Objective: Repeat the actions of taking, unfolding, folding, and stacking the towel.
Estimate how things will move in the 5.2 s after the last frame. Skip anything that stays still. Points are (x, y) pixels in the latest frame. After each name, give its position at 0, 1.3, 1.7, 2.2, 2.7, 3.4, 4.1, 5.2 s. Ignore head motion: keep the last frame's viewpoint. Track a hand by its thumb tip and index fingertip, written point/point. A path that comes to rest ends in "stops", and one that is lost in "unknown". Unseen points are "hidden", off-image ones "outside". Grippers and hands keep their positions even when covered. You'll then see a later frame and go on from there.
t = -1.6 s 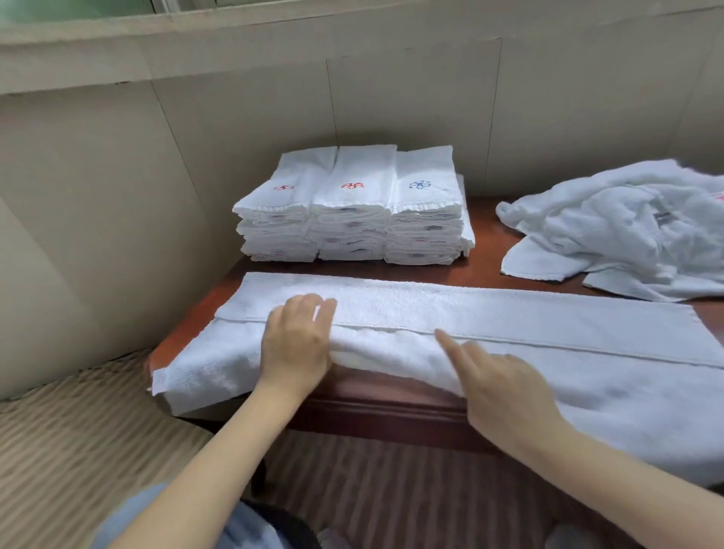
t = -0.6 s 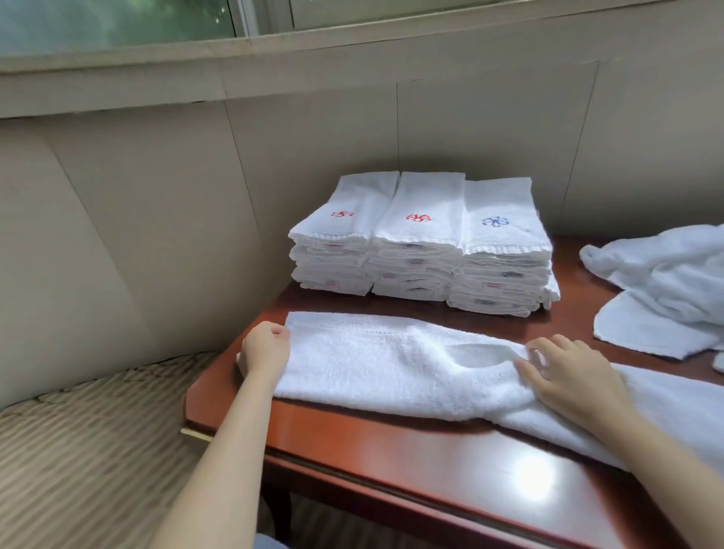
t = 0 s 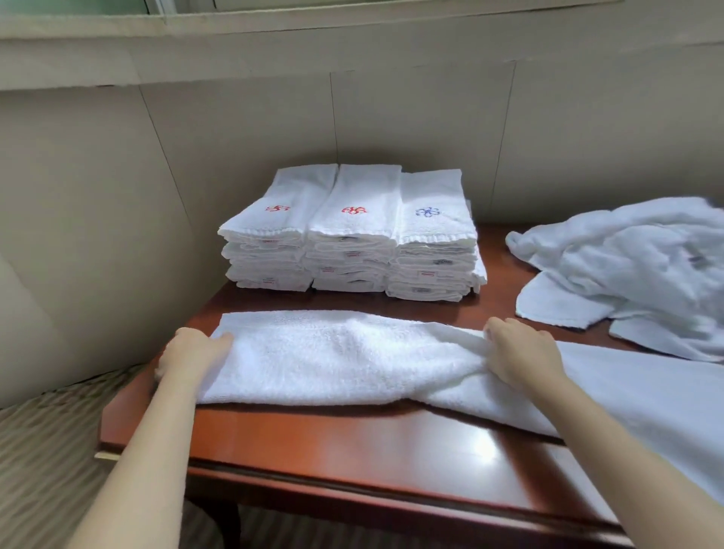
white towel with red flower emblem: (436, 366) (440, 370) (467, 377) (455, 371) (465, 377) (460, 384) (462, 382) (483, 381)
left hand: (224, 336)/(191, 342) (340, 321)/(325, 319) (435, 328)/(433, 322) (438, 344)/(433, 346) (440, 327)/(436, 331) (434, 341)/(438, 342) (438, 337)/(435, 330) (323, 335)/(323, 326)
right hand: (504, 342)/(490, 336) outside (573, 370)/(563, 361) outside outside outside outside (507, 449)/(519, 454)

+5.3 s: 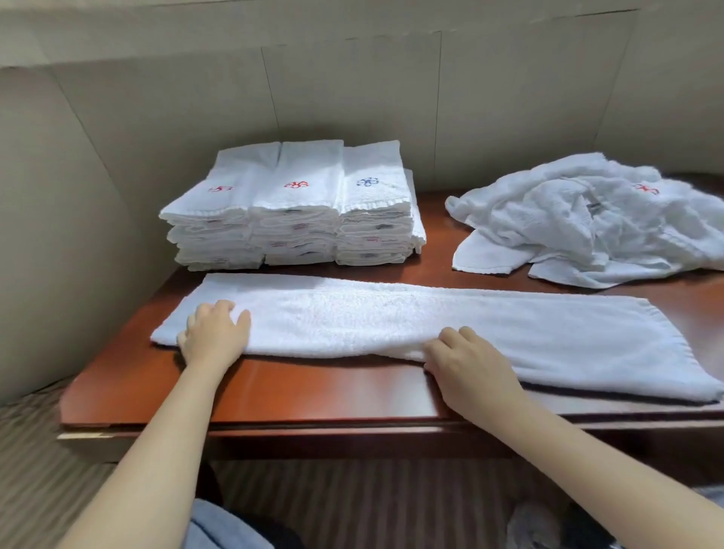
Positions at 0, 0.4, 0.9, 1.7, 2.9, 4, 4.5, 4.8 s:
white towel with red flower emblem: (419, 324) (422, 334) (410, 343) (382, 329) (456, 342) (529, 336) (473, 334) (458, 327)
left hand: (242, 311)/(229, 304) (191, 320)/(178, 327) (288, 306)/(280, 289) (190, 324)/(139, 338) (382, 287)/(389, 288) (419, 286)/(402, 318) (389, 304)/(372, 301) (375, 304)/(352, 305)
right hand: (436, 374)/(437, 369) (471, 370)/(447, 384) (418, 348)/(413, 316) (367, 333)/(391, 297) (489, 312)/(490, 308) (672, 264)/(657, 277) (598, 296)/(590, 298) (583, 281)/(583, 295)

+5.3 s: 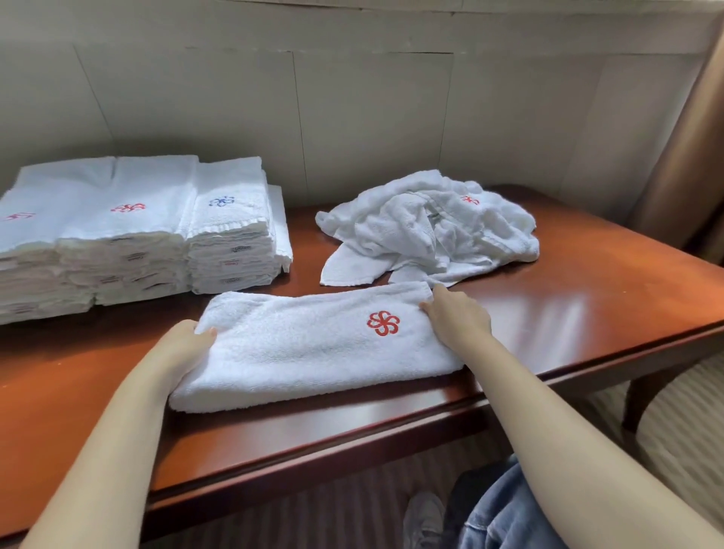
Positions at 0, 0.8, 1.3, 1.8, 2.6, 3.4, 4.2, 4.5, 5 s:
white towel with red flower emblem: (322, 343) (304, 341) (280, 387) (240, 390) (190, 254) (235, 187) (242, 211) (236, 214) (224, 185)
left hand: (212, 327)/(209, 334) (185, 340)/(176, 341) (178, 344)/(142, 352) (175, 282)/(167, 265) (89, 163)/(86, 142) (186, 108)/(181, 119) (204, 173)/(196, 161) (218, 170)/(214, 158) (219, 202)/(211, 196)
right hand: (427, 298)/(439, 289) (373, 297)/(377, 300) (319, 327)/(341, 337) (266, 300)/(282, 301) (247, 162)/(240, 159) (260, 134)/(261, 143) (256, 169)/(274, 163) (225, 172)/(226, 161) (252, 195)/(265, 194)

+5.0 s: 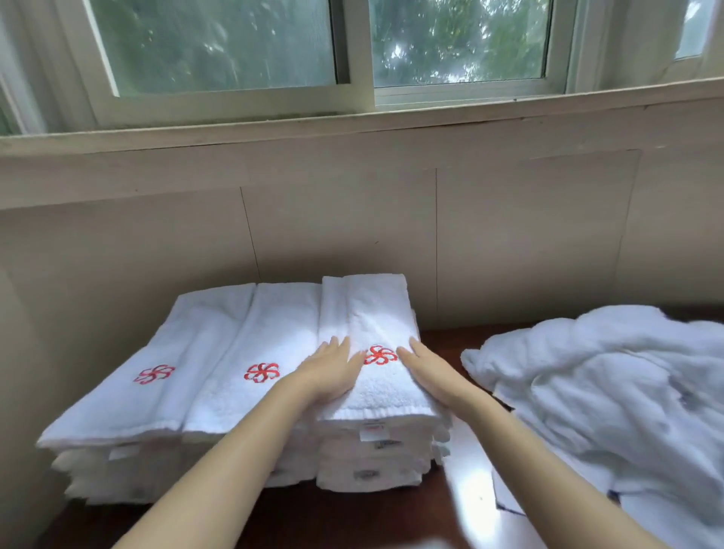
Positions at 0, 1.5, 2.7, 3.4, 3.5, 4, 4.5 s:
white towel with red flower emblem: (645, 408) (644, 394) (714, 366) (505, 345) (449, 407) outside outside
left hand: (356, 353)/(344, 337) (699, 446)/(701, 434) outside (310, 171)/(381, 129) (242, 308)/(262, 308) outside outside
right hand: (397, 348)/(407, 338) outside outside outside outside outside outside

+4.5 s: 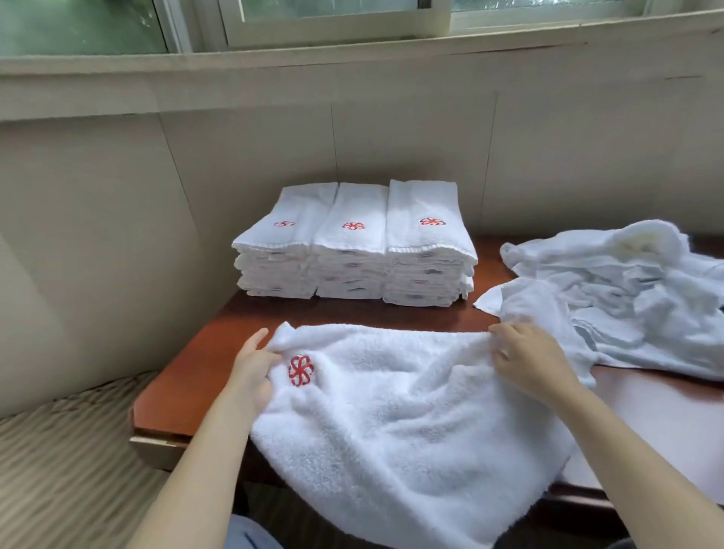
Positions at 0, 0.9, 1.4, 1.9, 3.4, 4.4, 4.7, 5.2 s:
white towel with red flower emblem: (424, 419) (430, 455) (422, 418) (426, 373) (462, 424) (441, 409) (452, 399) (451, 410)
left hand: (280, 364)/(270, 329) (352, 376)/(365, 368) (301, 284)/(294, 284) (307, 235)/(319, 217) (341, 365)/(339, 354) (387, 331)/(378, 316) (362, 309)/(354, 296) (362, 325)/(367, 322)
right hand: (496, 346)/(491, 327) (508, 407)/(497, 400) (500, 356)/(505, 353) (542, 293)/(534, 287) (541, 376)/(549, 366) (531, 332)/(528, 328) (602, 345)/(589, 310) (588, 349)/(575, 315)

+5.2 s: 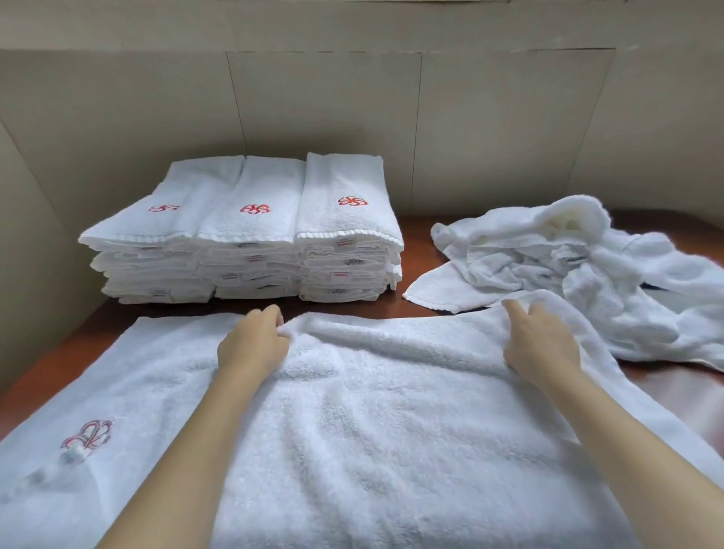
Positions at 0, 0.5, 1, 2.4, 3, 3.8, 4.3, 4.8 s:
white towel with red flower emblem: (379, 424) (374, 425) (368, 421) (343, 436) (312, 442) (305, 451) (328, 461) (356, 436)
left hand: (271, 332)/(277, 329) (276, 342)/(289, 315) (264, 317)/(261, 313) (235, 334)/(215, 355) (37, 355)/(52, 304) (1, 414)/(26, 402) outside (69, 347)/(89, 331)
right hand: (521, 338)/(507, 301) (469, 341)/(437, 299) (499, 311)/(503, 307) (385, 343)/(380, 322) (324, 358)/(331, 346) (330, 362)/(338, 374) (358, 384)/(355, 401) (408, 368)/(400, 369)

